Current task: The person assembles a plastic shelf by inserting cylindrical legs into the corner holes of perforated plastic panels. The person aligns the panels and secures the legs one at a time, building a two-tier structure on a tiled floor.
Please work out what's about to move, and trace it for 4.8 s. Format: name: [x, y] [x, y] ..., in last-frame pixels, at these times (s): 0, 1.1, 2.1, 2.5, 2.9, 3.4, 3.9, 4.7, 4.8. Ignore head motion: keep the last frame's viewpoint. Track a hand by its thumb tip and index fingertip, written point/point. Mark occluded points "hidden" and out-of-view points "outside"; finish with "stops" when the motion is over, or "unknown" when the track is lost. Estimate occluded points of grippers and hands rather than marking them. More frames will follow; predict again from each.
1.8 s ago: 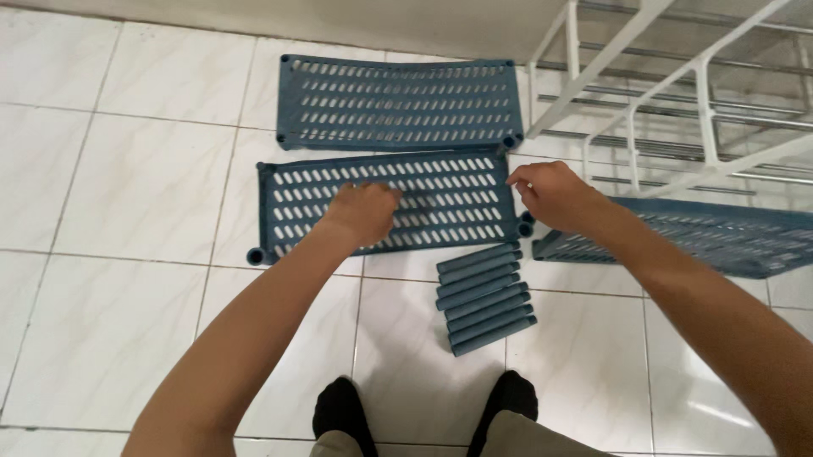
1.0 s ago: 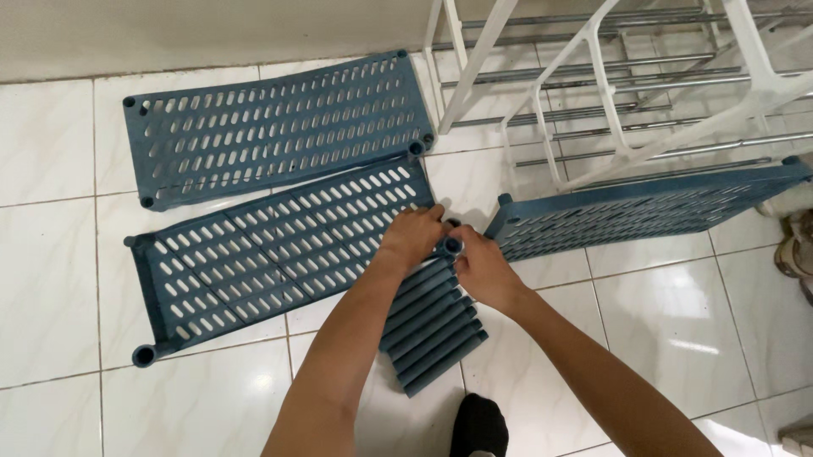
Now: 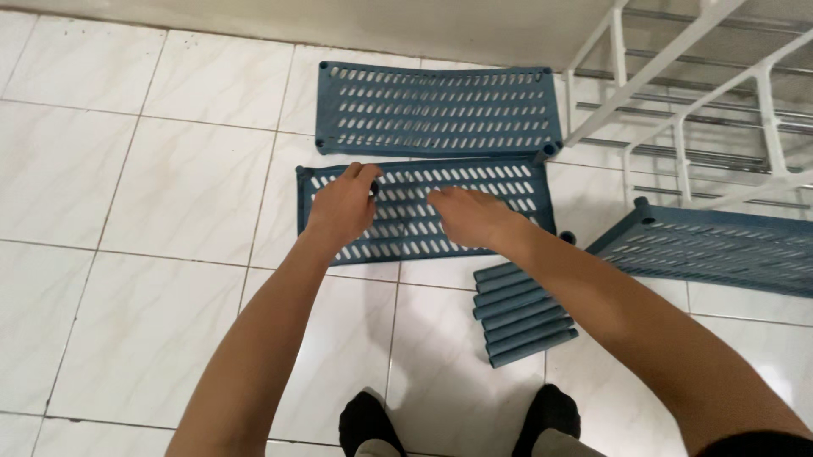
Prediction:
short blue plastic foot: [373, 189] [325, 207] hidden hidden hidden hidden hidden hidden hidden
left hand: [365, 203]/[374, 177] [333, 214]/[327, 199] [278, 179]/[280, 162] [281, 184]/[282, 163] [291, 176]/[296, 164] [302, 176]/[287, 164] [302, 175]/[287, 162] [297, 169]/[294, 169] [293, 167]/[292, 169]
right hand: [449, 215]/[436, 205] [373, 251]/[370, 230] [330, 238]/[309, 185] [329, 241]/[310, 186] [327, 239]/[308, 184] [329, 236]/[312, 183] [328, 238]/[310, 184] stops

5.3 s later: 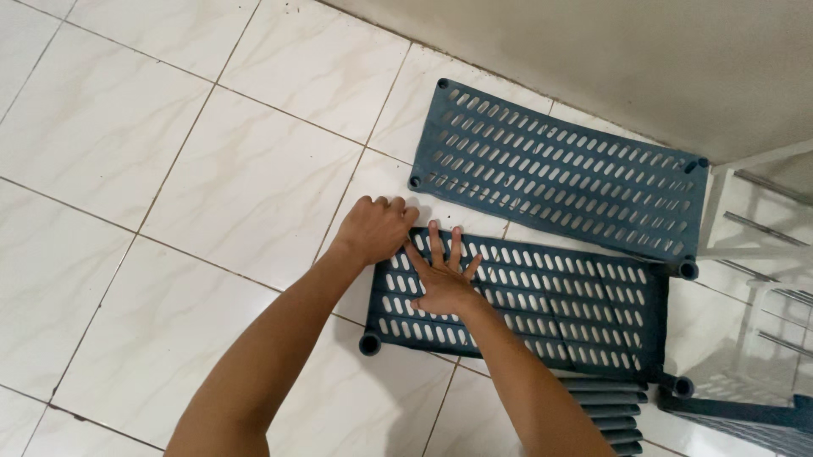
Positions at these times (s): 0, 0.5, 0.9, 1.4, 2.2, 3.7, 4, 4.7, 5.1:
blue perforated shelf panel: [518, 306] [518, 306] [518, 306] [517, 285] [516, 284] [548, 305] [551, 320] [540, 315] [534, 301]
short blue plastic foot: hidden hidden hidden [393, 206] [393, 206] [353, 316] [362, 350] [375, 368] [385, 344]
left hand: [400, 233]/[400, 219] [404, 211]/[400, 211] [404, 212]/[402, 210] [471, 285]/[487, 255] [509, 276]/[520, 221] [493, 292]/[513, 291] [507, 318]/[519, 310] [514, 369]/[514, 321] [503, 353]/[512, 309]
right hand: [412, 308]/[407, 243] [414, 306]/[409, 241] [414, 304]/[409, 241] [509, 303]/[507, 260] [567, 292]/[565, 229] [633, 324]/[619, 310] [635, 343]/[622, 333] [597, 373]/[602, 356] [587, 364]/[587, 353]

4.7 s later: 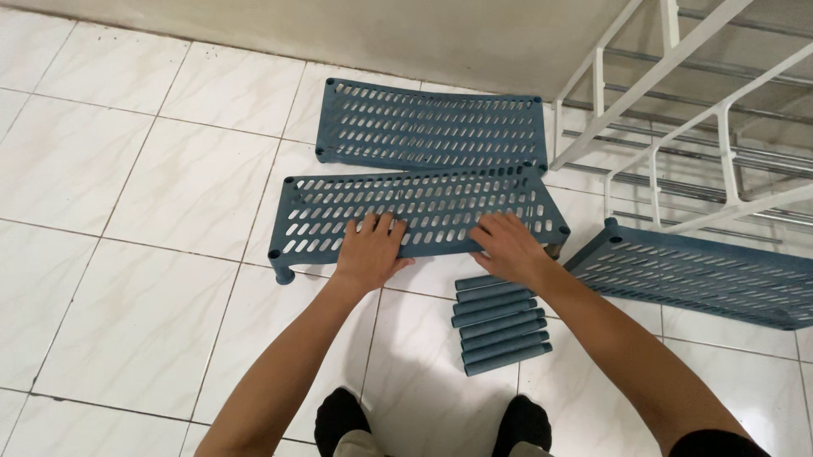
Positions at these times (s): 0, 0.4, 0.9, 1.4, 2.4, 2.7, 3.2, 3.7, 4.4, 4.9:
short blue plastic foot: [283, 273] [296, 262] [300, 247] [305, 251] [321, 263] [321, 263] [321, 263] [321, 263] [308, 260] [306, 257]
blue plastic tube leg: [489, 281] [489, 281] [489, 281] [489, 281] [495, 280] [495, 278] [511, 249] [563, 226] [569, 217] [559, 232]
left hand: [409, 264]/[400, 224] [406, 261]/[402, 220] [400, 247]/[403, 214] [416, 249]/[404, 222] [465, 293]/[467, 279] [461, 296]/[464, 279] [505, 249]/[511, 240] [501, 266]/[504, 225] [454, 257]/[462, 229] [454, 256]/[462, 228]
right hand: [477, 255]/[476, 238] [475, 255]/[473, 247] [476, 250]/[468, 241] [507, 242]/[495, 231] [527, 297]/[518, 284] [525, 291]/[521, 278] [510, 261]/[515, 244] [550, 226]/[554, 224] [547, 222]/[546, 223] [541, 236]/[540, 238]

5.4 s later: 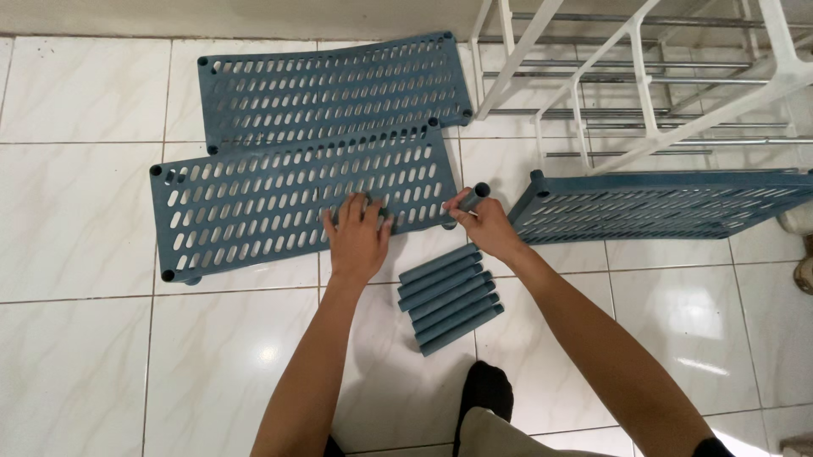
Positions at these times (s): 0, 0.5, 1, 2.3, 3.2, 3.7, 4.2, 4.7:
blue plastic tube leg: [440, 261] [440, 261] [440, 261] [440, 261] [444, 259] [434, 253] [408, 215] [397, 214]
left hand: [388, 224]/[378, 202] [412, 214]/[408, 184] [410, 212]/[407, 182] [407, 212]/[406, 181] [426, 278]/[418, 266] [418, 254]/[416, 248] [359, 207]/[362, 198] [371, 235]/[361, 209]
right hand: [454, 210]/[452, 211] [450, 211]/[453, 209] [462, 214]/[456, 204] [460, 210]/[456, 203] [463, 257]/[466, 238] [450, 264]/[450, 245] [418, 236]/[427, 229] [413, 233]/[423, 230]

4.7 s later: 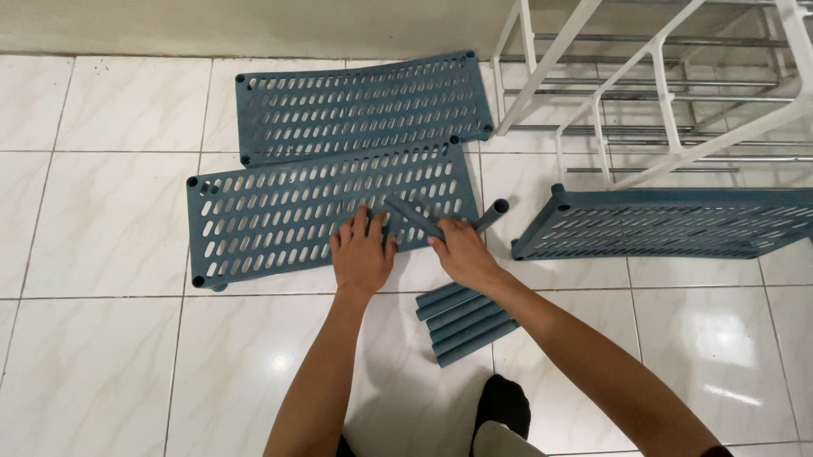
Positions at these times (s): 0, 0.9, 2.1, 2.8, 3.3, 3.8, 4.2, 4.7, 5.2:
blue perforated shelf panel: [334, 213] [335, 226] [322, 221] stops
blue plastic tube leg: [488, 218] [486, 244] [482, 239] stops
blue plastic tube leg: [417, 220] [491, 116] [474, 118] [465, 121] [456, 115] [469, 124] [461, 112] [461, 116] [462, 125]
left hand: [391, 240]/[381, 214] [401, 226]/[395, 208] [413, 196]/[407, 166] stops
right hand: [432, 239]/[441, 236] [451, 126]/[463, 157] [451, 115]/[454, 139] [440, 123]/[448, 148] [432, 124]/[446, 142] [451, 120]/[453, 142] [433, 120]/[446, 136] [440, 119]/[451, 139] [441, 120]/[449, 144]

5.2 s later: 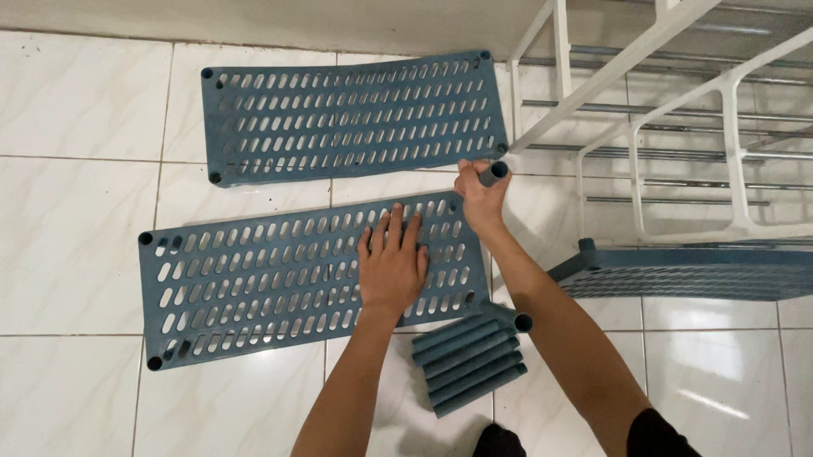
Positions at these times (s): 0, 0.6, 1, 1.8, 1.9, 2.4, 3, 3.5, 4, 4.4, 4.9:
blue perforated shelf panel: [315, 277] [315, 277] [315, 277] [324, 275] [328, 271] [353, 249] stops
short blue plastic foot: hidden hidden hidden [186, 349] [194, 350] [225, 328] stops
blue plastic tube leg: [504, 315] [504, 315] [504, 315] [508, 314] [514, 302] [538, 263] stops
blue plastic tube leg: [489, 176] [488, 177] [479, 175] [490, 185] [492, 172] [517, 133] [512, 143] stops
blue plastic tube leg: [452, 331] [452, 331] [452, 331] [452, 331] [452, 331] [452, 331] [476, 320] [465, 317] [400, 300] [290, 254] [180, 288]
left hand: [422, 250]/[415, 216] [422, 248]/[416, 214] [421, 251]/[414, 217] [415, 337]/[402, 272] [421, 329]/[407, 265] [451, 298]/[434, 237] [474, 342]/[474, 320] [461, 336]/[448, 325] [390, 335]/[380, 314] [261, 290]/[247, 250] [143, 289]/[159, 290]
right hand: [462, 161]/[469, 190] [464, 164]/[463, 184] [455, 179]/[462, 175] [478, 323]/[476, 253] [479, 308]/[480, 249] [504, 271]/[531, 237] [506, 298]/[511, 270] [488, 335]/[476, 315] [427, 329]/[418, 304] [327, 316]/[321, 280] [289, 325]/[258, 281]

